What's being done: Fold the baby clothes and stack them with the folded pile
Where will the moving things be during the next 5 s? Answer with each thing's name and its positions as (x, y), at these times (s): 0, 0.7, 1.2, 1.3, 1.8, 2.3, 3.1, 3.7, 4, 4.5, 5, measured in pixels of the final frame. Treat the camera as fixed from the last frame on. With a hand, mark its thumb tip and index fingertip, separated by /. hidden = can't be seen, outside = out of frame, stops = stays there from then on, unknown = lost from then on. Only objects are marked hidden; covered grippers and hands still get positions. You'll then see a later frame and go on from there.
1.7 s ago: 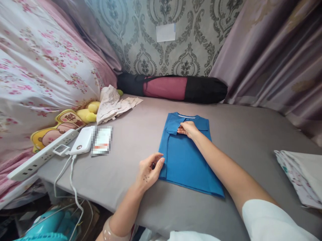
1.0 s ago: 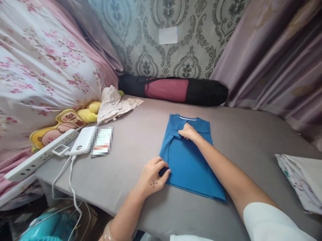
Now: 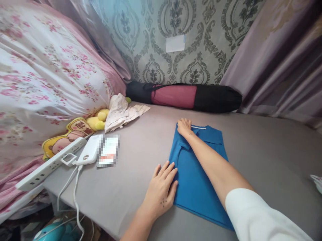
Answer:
blue baby shirt: (200, 169) (201, 169) (198, 164) (198, 164) (198, 164) (198, 162) (201, 168) stops
left hand: (175, 182)/(179, 170) (174, 180)/(177, 174) (173, 178)/(175, 171) (164, 171)/(167, 166) (151, 169)/(156, 163) (150, 170)/(154, 163) (167, 176)/(172, 172) (168, 178)/(173, 172) (169, 177)/(173, 173) (169, 178)/(173, 173) (171, 181)/(177, 174)
right hand: (180, 124)/(178, 123) (177, 125)/(177, 122) (169, 134)/(174, 128) (169, 135)/(173, 129) (162, 155)/(166, 143) (156, 186)/(157, 166) (196, 127)/(197, 131) (193, 130)/(193, 131) (189, 130)/(190, 127) (185, 137)/(179, 133) (174, 129)/(178, 123)

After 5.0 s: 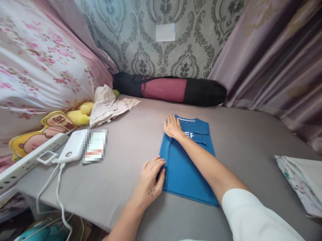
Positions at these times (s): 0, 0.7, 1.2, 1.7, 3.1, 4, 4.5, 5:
left hand: (163, 171)/(168, 164) (167, 175)/(172, 168) (168, 176)/(171, 169) (174, 181)/(171, 163) (171, 167)/(168, 162) (164, 193)/(165, 180) (164, 188)/(164, 189) (158, 180)/(168, 173)
right hand: (166, 122)/(169, 117) (163, 124)/(169, 119) (164, 126)/(168, 121) (199, 146)/(201, 138) (216, 174)/(210, 166) (218, 206)/(211, 192) (228, 208)/(213, 201) (226, 201)/(211, 186)

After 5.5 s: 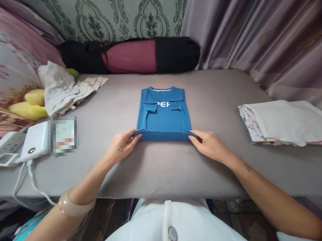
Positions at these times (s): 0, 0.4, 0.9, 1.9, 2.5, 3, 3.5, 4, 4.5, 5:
left hand: (141, 136)/(141, 138) (142, 130)/(140, 132) (137, 130)/(134, 128) (160, 145)/(162, 133) (156, 142)/(159, 130) (150, 135)/(148, 124) (154, 139)/(157, 128) (159, 146)/(164, 135) (158, 142)/(162, 139) (158, 137)/(161, 135)
right hand: (191, 137)/(187, 134) (189, 130)/(188, 130) (192, 131)/(191, 125) (168, 146)/(165, 133) (172, 144)/(168, 131) (181, 133)/(183, 121) (175, 140)/(172, 128) (173, 146)/(167, 134) (172, 147)/(166, 137) (178, 138)/(173, 130)

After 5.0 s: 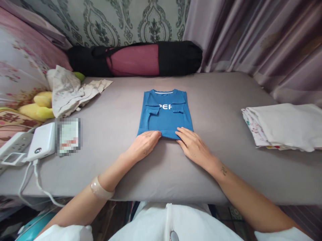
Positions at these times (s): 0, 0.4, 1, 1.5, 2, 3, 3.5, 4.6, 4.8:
blue baby shirt: (166, 115) (165, 116) (165, 118) (167, 123) (167, 117) (167, 110) stops
left hand: (160, 139)/(163, 137) (148, 140)/(156, 133) (137, 143)/(152, 135) (140, 143)/(149, 140) (145, 113)/(145, 117) (147, 98)/(147, 101) (147, 98)/(146, 101) (165, 111)/(161, 104) (165, 107)/(162, 104)
right hand: (180, 140)/(175, 133) (191, 137)/(185, 125) (198, 142)/(185, 133) (201, 144)/(191, 144) (190, 112)/(190, 115) (187, 96)/(188, 98) (186, 96)/(189, 98) (167, 111)/(167, 104) (168, 107)/(167, 102)

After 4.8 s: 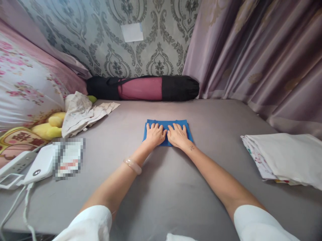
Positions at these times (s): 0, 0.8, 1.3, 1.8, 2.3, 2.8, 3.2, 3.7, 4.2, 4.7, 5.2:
left hand: (166, 130)/(163, 127) (165, 127)/(163, 121) (162, 128)/(159, 122) (157, 126)/(152, 121) (156, 131)/(151, 125) (150, 129)/(150, 125) (142, 132)/(143, 125) (139, 134)/(141, 126) (138, 133)/(139, 126) (136, 132)/(136, 126) (135, 130)/(136, 126)
right hand: (169, 131)/(168, 125) (169, 128)/(169, 121) (172, 128)/(174, 121) (178, 126)/(182, 121) (177, 130)/(181, 123) (172, 130)/(176, 124) (159, 135)/(162, 127) (148, 133)/(152, 124) (145, 128)/(149, 121) (145, 127)/(148, 121) (139, 135)/(143, 128)

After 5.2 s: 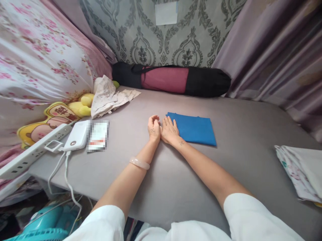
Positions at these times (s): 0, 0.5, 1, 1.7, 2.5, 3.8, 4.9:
left hand: (156, 121)/(157, 117) (170, 125)/(174, 119) (176, 128)/(176, 121) (179, 131)/(176, 124) (179, 131)/(176, 124) (175, 115)/(174, 115) (173, 113)/(174, 111)
right hand: (160, 127)/(163, 119) (174, 121)/(176, 114) (180, 120)/(183, 114) (191, 120)/(196, 115) (200, 123)/(205, 119) (203, 119)/(200, 119) (206, 117)/(204, 115)

